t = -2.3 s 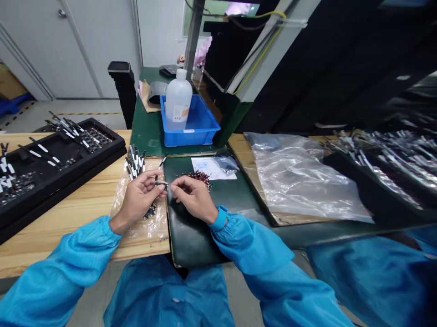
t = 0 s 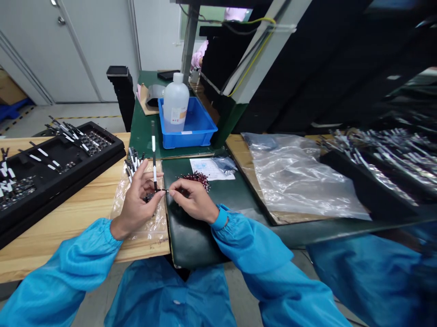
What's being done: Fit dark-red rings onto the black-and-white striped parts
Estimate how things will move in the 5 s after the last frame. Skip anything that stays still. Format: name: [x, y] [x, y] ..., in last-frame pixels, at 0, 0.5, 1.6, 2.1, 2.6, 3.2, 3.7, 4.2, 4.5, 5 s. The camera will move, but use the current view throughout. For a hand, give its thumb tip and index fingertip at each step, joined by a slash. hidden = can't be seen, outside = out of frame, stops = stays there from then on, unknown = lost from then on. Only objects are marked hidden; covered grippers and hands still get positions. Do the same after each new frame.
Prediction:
black-and-white striped part: [154, 163] [143, 170] [146, 174] [145, 177] [145, 182] [143, 181] [122, 160] [67, 162] [36, 162] hidden
left hand: [165, 192]/[146, 160] [168, 196]/[139, 157] [165, 188]/[168, 187] [163, 191]/[166, 196] [167, 197]/[172, 191] [167, 197]/[174, 195] [135, 167]/[129, 153] unknown
right hand: [170, 191]/[171, 195] [168, 193]/[170, 196] [170, 190]/[167, 182] [175, 190]/[171, 183] [176, 189]/[176, 177] [176, 189]/[175, 177] [180, 188]/[177, 176] [178, 189]/[172, 186] [181, 187]/[175, 184] [191, 177]/[187, 176]

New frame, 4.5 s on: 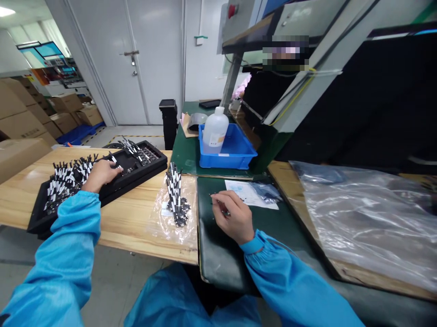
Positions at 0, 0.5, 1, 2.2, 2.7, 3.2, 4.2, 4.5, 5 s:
black-and-white striped part: hidden hidden hidden [185, 162] [199, 173] [201, 189] [199, 185] [200, 189] [196, 187]
left hand: [127, 170]/[121, 169] [170, 210]/[167, 215] [182, 221]/[171, 223] [195, 183]/[188, 181] [199, 197]/[186, 173] [203, 200]/[194, 184] [204, 201]/[196, 184] [204, 200]/[197, 185] [202, 197]/[194, 184]
right hand: [216, 202]/[211, 198] [227, 195]/[223, 192] [232, 191]/[228, 191] [216, 203]/[215, 207] [213, 200]/[214, 195] [208, 204]/[210, 196] [209, 204]/[209, 193] [208, 205]/[207, 191] [219, 199]/[220, 191]

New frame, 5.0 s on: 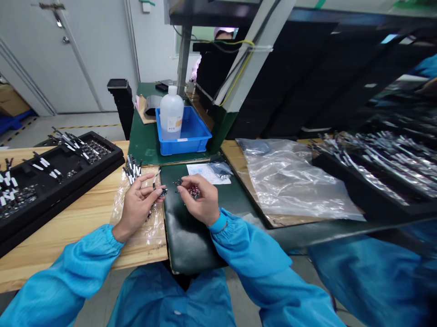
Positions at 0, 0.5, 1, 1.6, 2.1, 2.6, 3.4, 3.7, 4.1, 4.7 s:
black-and-white striped part: [155, 180] [156, 186] [155, 200] [148, 191] [141, 185] [96, 158] [39, 169] hidden hidden hidden
left hand: [162, 189]/[154, 176] [165, 194]/[155, 175] [167, 203]/[158, 176] [166, 203]/[160, 175] [166, 202]/[162, 177] [113, 167]/[96, 141] [56, 176]/[44, 158] [112, 203]/[111, 205] [137, 206]/[133, 206] [142, 215]/[142, 209]
right hand: [179, 187]/[179, 179] [173, 192]/[174, 182] [175, 191]/[176, 179] [176, 190]/[177, 176] [176, 191]/[175, 179] [180, 188]/[178, 179] [182, 185]/[178, 185] [187, 180]/[183, 181] [197, 171]/[193, 172] [192, 176]/[186, 177]

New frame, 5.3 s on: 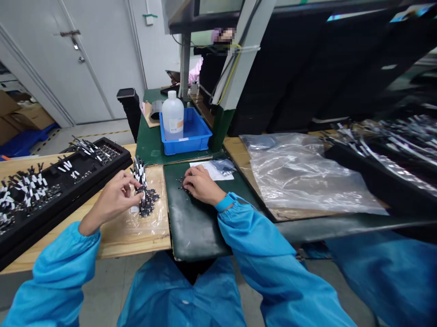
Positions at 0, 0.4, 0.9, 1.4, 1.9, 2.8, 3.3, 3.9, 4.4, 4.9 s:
black-and-white striped part: hidden [141, 171] [155, 175] [159, 177] [153, 175] [156, 177] [159, 177] [159, 176] [154, 175] [151, 182]
small dark-red ring: hidden [190, 167] [174, 185] [169, 189] [171, 186] [170, 191] [170, 191] [170, 192] [170, 192] hidden
left hand: [143, 193]/[140, 189] [142, 175]/[137, 171] [155, 188]/[158, 173] [162, 190]/[148, 171] [162, 185]/[161, 190] [165, 188]/[163, 194] [166, 190]/[165, 194] [166, 191]/[166, 194] [168, 194]/[168, 195] [169, 197]/[172, 191]
right hand: [186, 185]/[184, 188] [189, 169]/[190, 171] [173, 185]/[176, 185] [169, 191]/[170, 194] [172, 184]/[174, 180] [171, 192]/[173, 195] [171, 192]/[173, 196] [171, 193]/[173, 196] [172, 191]/[174, 194] [174, 186]/[173, 177]

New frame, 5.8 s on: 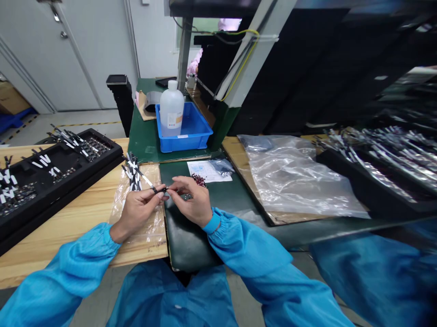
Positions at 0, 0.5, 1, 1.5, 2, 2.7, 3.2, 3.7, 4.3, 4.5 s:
black-and-white striped part: [146, 180] [142, 185] [138, 185] [140, 187] [37, 162] hidden hidden hidden hidden hidden
left hand: [163, 195]/[165, 186] [165, 202]/[167, 201] [165, 204]/[169, 197] [151, 186]/[155, 178] [49, 159]/[42, 150] [105, 195]/[105, 196] [134, 209]/[123, 216] [141, 218]/[127, 224] [152, 173]/[148, 171] [157, 180]/[152, 174]
right hand: [171, 191]/[172, 179] [172, 191]/[173, 178] [172, 193]/[171, 182] [174, 189]/[175, 177] [178, 186]/[176, 179] [189, 176]/[186, 172] [198, 168]/[196, 167] [195, 170]/[191, 170] [180, 185]/[177, 187] [184, 175]/[181, 176]

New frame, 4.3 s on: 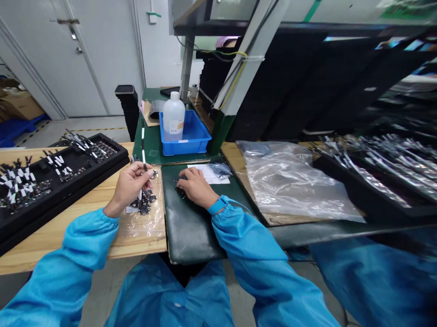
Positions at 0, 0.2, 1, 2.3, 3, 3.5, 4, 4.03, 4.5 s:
black-and-white striped part: [143, 154] [145, 160] [160, 176] [159, 176] [159, 176] [160, 176] [158, 165] [155, 165] [152, 177]
left hand: [155, 171]/[151, 170] [159, 179]/[155, 174] [167, 189]/[169, 191] [167, 188]/[164, 179] [167, 188]/[163, 179] [167, 189]/[156, 168] [166, 191]/[168, 186] stops
right hand: [181, 185]/[178, 188] [184, 176]/[181, 177] [171, 184]/[172, 183] [172, 190]/[171, 193] [172, 190]/[171, 194] [170, 190]/[172, 194] [169, 191]/[173, 195] [170, 191]/[173, 194] [171, 191]/[171, 187]

